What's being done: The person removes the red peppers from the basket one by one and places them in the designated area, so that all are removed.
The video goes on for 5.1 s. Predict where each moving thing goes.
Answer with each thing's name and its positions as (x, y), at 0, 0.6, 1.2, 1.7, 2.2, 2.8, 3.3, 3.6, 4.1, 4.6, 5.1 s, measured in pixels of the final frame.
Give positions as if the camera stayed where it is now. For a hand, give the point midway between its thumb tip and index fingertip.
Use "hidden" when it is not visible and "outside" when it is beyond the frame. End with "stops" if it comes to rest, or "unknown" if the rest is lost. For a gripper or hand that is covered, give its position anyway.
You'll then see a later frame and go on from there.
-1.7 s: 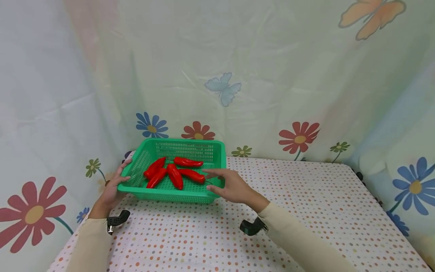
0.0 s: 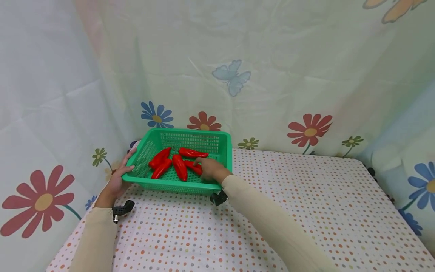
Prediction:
red pepper with long stem: (195, 168) (195, 169) (195, 168) (194, 162) (193, 160) (193, 159) stops
right hand: (209, 171) (206, 172) (206, 170) (206, 164) (206, 163) (206, 162) stops

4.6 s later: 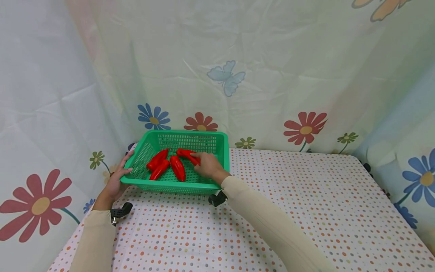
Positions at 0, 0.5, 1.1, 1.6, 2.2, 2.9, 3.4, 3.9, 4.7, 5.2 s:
red pepper with long stem: (191, 157) (191, 156) (191, 155) (191, 155) (191, 153) (191, 152) (191, 150) (191, 149) (192, 147) (194, 145)
right hand: (204, 160) (203, 159) (203, 159) (203, 158) (203, 156) (203, 155) (203, 154) (204, 153) (204, 151) (205, 149)

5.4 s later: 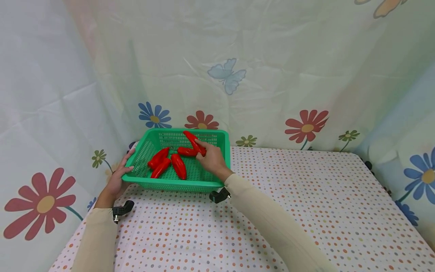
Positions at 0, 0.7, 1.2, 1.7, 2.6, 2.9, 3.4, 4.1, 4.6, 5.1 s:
red pepper with long stem: (195, 143) (197, 141) (199, 139) (201, 139) (204, 138) (205, 138) (207, 137) (209, 136) stops
right hand: (207, 146) (208, 144) (210, 142) (212, 142) (215, 141) (216, 141) (218, 140) (220, 140) stops

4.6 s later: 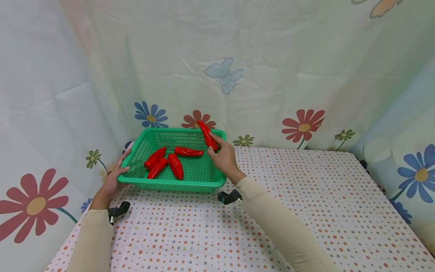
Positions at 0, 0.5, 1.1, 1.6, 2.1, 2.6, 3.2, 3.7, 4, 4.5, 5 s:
red pepper with long stem: (208, 136) (209, 136) (211, 136) (212, 135) (213, 135) (218, 134) (221, 133) (224, 133) (227, 134) (231, 135) (237, 137)
right hand: (220, 139) (220, 139) (222, 139) (223, 139) (225, 138) (229, 137) (233, 136) (236, 136) (238, 136) (242, 138) (248, 139)

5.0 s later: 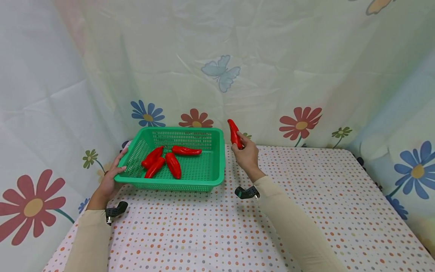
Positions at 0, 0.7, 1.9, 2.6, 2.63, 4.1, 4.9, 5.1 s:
red pepper with long stem: (235, 135) (241, 143) (242, 152) (242, 155) stops
right hand: (246, 138) (252, 145) (253, 154) (253, 155) (252, 155) (250, 153) (224, 142) (216, 144)

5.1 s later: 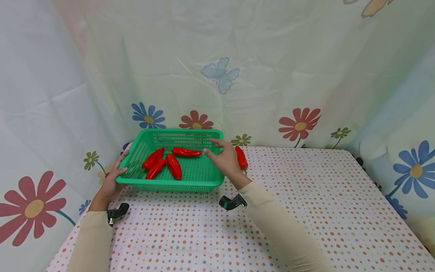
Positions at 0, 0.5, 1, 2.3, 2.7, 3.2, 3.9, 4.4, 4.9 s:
plump red pepper: (174, 167) (174, 167) (174, 167) (171, 164) (172, 164) (173, 165) (177, 169) (184, 174) (183, 173)
right hand: (216, 145) (192, 157) (184, 159) (179, 172) (182, 173) (184, 177) (194, 180) (201, 174) (197, 175)

